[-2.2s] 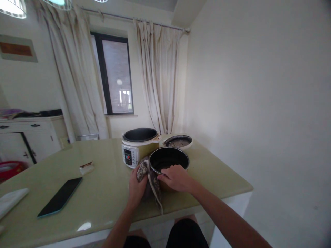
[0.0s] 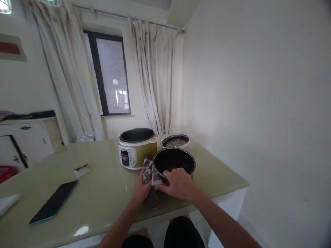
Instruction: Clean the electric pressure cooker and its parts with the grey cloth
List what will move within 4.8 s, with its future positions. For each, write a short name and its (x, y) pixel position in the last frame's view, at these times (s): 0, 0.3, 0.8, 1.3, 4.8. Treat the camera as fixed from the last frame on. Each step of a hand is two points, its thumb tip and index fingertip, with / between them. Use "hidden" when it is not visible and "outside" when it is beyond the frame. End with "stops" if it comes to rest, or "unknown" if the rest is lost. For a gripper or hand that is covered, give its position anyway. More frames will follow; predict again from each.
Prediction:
grey patterned cloth: (151, 179) (142, 175) (145, 183) (138, 175) (161, 174)
copper-coloured inner pot: (175, 168) (168, 173) (172, 169) (163, 176) (168, 177)
left hand: (153, 177)/(151, 168) (145, 169)/(146, 165) (148, 176)/(149, 169) (141, 166)/(142, 164) (148, 161)/(152, 153)
right hand: (157, 186)/(167, 180) (168, 184)/(178, 183) (153, 175)/(159, 177) (163, 188)/(172, 189) (151, 166)/(151, 168)

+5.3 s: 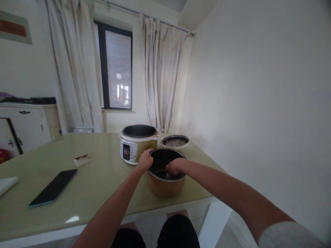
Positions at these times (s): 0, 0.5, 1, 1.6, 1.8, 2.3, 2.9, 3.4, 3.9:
grey patterned cloth: (171, 175) (161, 146) (179, 158) (181, 164) (176, 158) (172, 155) (176, 155) (175, 161) (174, 158)
copper-coloured inner pot: (167, 173) (166, 172) (166, 171) (165, 170) (164, 170) (166, 173) (168, 167) (161, 167) (164, 169)
left hand: (149, 156)/(153, 149) (150, 154)/(153, 149) (148, 158)/(151, 149) (149, 159)/(151, 148) (147, 160)/(150, 150) (152, 155)/(159, 149) (175, 174)/(167, 175) (180, 171)/(174, 175) (166, 178)/(160, 178)
right hand: (172, 178)/(169, 177) (163, 162)/(160, 164) (175, 159)/(173, 149) (178, 163)/(180, 155) (174, 157)/(175, 150) (170, 158)/(168, 146) (175, 156)/(175, 146) (173, 158)/(174, 149) (173, 158)/(173, 151)

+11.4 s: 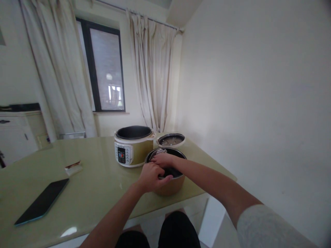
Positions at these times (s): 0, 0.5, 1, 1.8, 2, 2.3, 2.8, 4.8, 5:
grey patterned cloth: (161, 153) (163, 161) (166, 171) (170, 172) (172, 170) (176, 163) (139, 159) (172, 165) (171, 156)
copper-coloured inner pot: (167, 172) (168, 173) (166, 170) (170, 172) (171, 172) (165, 170) (167, 169) (165, 166) (167, 165)
left hand: (171, 175)/(159, 181) (171, 177)/(161, 173) (171, 175)/(161, 173) (173, 179)/(163, 169) (173, 177)/(164, 155) (171, 175)/(163, 159) (171, 174)/(166, 175) (172, 169)/(162, 171) (170, 164)/(161, 155)

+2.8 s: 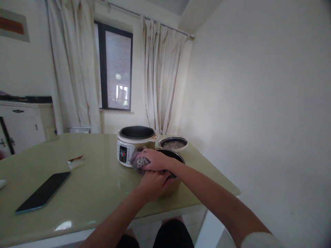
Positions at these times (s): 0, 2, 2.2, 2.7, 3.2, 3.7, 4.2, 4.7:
grey patterned cloth: (140, 160) (172, 169) (173, 160) (170, 165) (169, 170) (132, 154) (140, 151) (165, 174)
copper-coloured inner pot: (167, 173) (165, 169) (167, 169) (165, 170) (162, 176) (189, 175) (195, 169) (203, 161)
left hand: (171, 178)/(165, 179) (172, 174)/(162, 175) (171, 168)/(162, 158) (169, 172)/(172, 159) (174, 171)/(174, 167) (138, 142)/(137, 140) (144, 141)/(142, 138) (165, 165)/(166, 145)
right hand: (142, 166)/(138, 156) (167, 172)/(163, 173) (166, 161)/(163, 154) (178, 157)/(178, 152) (179, 165)/(173, 161) (204, 168)/(198, 163) unknown

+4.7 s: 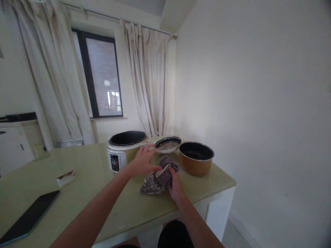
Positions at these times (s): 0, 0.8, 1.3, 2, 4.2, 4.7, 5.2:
grey patterned cloth: (160, 176) (168, 178) (149, 146) (126, 158) (142, 155) (134, 155) (135, 158)
white and gold pressure cooker body: (128, 152) (131, 168) (131, 172) (131, 171) (132, 170) (134, 171) (135, 171)
left hand: (158, 167)/(158, 147) (147, 165)/(138, 162) (134, 154)/(133, 159) (105, 145)/(121, 154) (114, 149)/(113, 159) (130, 145)/(128, 151) (144, 153)/(140, 155)
right hand: (168, 165)/(167, 164) (181, 168)/(176, 166) (147, 142)/(148, 137) (118, 159)/(128, 155) (143, 155)/(141, 154) (128, 150)/(129, 144) (145, 146)/(139, 141)

